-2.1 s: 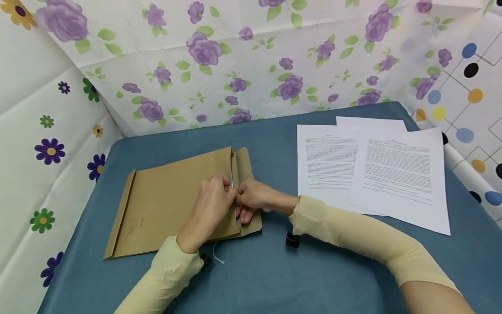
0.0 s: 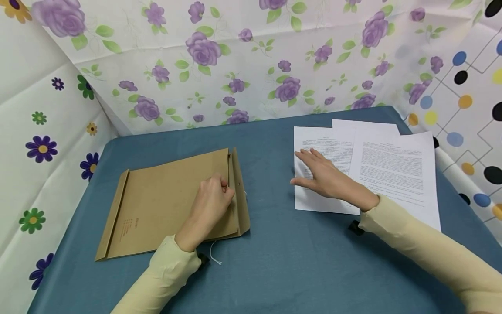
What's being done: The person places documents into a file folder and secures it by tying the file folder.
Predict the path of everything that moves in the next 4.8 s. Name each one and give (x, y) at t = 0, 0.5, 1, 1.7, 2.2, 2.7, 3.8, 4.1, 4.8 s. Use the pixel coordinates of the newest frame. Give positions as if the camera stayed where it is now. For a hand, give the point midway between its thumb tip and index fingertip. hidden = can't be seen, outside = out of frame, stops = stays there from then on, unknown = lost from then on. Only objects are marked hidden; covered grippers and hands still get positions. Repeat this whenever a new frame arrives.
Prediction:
printed white sheet: (392, 176) (392, 176) (392, 176) (393, 177) (392, 178) (390, 179) (391, 166) (396, 161) (354, 110)
right hand: (291, 166) (327, 156) (361, 144) (369, 141) (367, 144) (370, 143) (402, 122) (409, 117) (398, 84)

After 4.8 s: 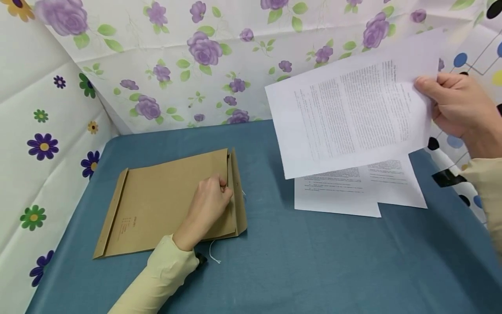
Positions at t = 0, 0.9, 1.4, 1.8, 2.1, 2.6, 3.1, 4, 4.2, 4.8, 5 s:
printed white sheet: (355, 110) (303, 140) (293, 151) (290, 167) (289, 174) (287, 173) (283, 176) stops
left hand: (222, 189) (222, 189) (222, 189) (223, 187) (223, 187) (224, 187) (224, 187) (223, 187) (223, 186) (226, 181) (227, 179)
right hand: (399, 85) (342, 119) (331, 129) (325, 143) (321, 149) (318, 152) (314, 157) (312, 155) (312, 156) stops

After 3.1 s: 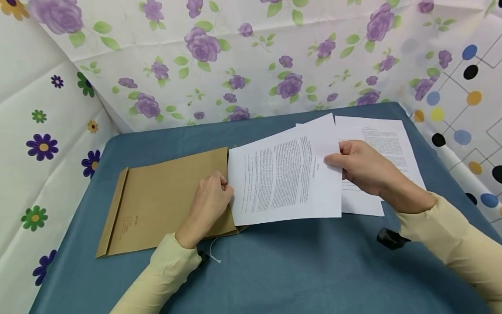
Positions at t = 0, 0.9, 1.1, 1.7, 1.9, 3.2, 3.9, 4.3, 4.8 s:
printed white sheet: (283, 175) (283, 177) (283, 177) (280, 178) (280, 177) (247, 180) (240, 184) (236, 185) (235, 186)
right hand: (315, 156) (312, 154) (313, 155) (311, 158) (313, 159) (274, 166) (250, 174) (238, 177) (237, 183)

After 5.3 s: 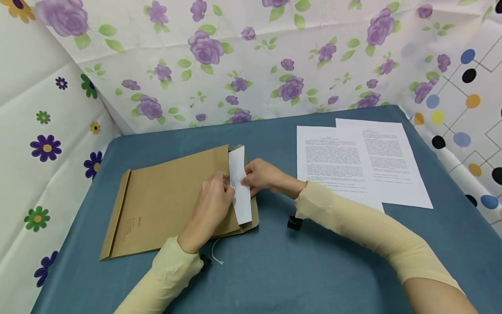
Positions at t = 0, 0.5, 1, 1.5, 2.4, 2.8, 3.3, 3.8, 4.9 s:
printed white sheet: (238, 187) (234, 182) (232, 176) (231, 169) (230, 171) hidden hidden hidden hidden
right hand: (242, 183) (230, 187) (227, 183) (227, 185) (227, 183) (240, 171) (266, 165) (289, 153) (317, 135)

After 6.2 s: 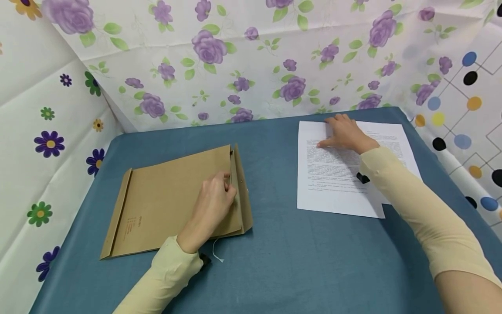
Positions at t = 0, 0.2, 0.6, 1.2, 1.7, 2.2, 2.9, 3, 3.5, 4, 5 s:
printed white sheet: (336, 166) (336, 166) (334, 172) (320, 175) (321, 147) (307, 133) (300, 158) (302, 162) (298, 171) (293, 162) (263, 179)
right hand: (317, 135) (318, 134) (321, 136) (339, 141) (351, 121) (348, 119) (337, 136) (336, 139) (327, 148) (321, 143) (288, 164)

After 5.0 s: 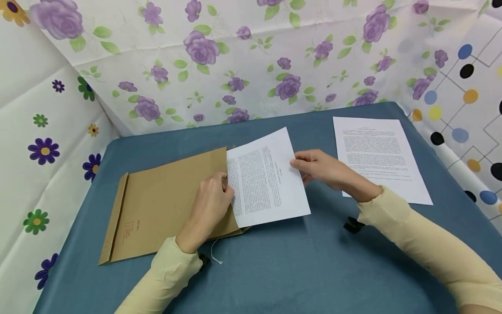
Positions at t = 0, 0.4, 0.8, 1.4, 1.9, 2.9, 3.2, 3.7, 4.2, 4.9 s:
printed white sheet: (256, 181) (248, 184) (244, 185) (240, 187) (239, 188) (235, 189) (233, 189) (231, 186) (228, 171) (226, 172)
right hand: (283, 164) (275, 171) (264, 174) (244, 176) (241, 185) (235, 191) (235, 188) (225, 187) (224, 183) (223, 179)

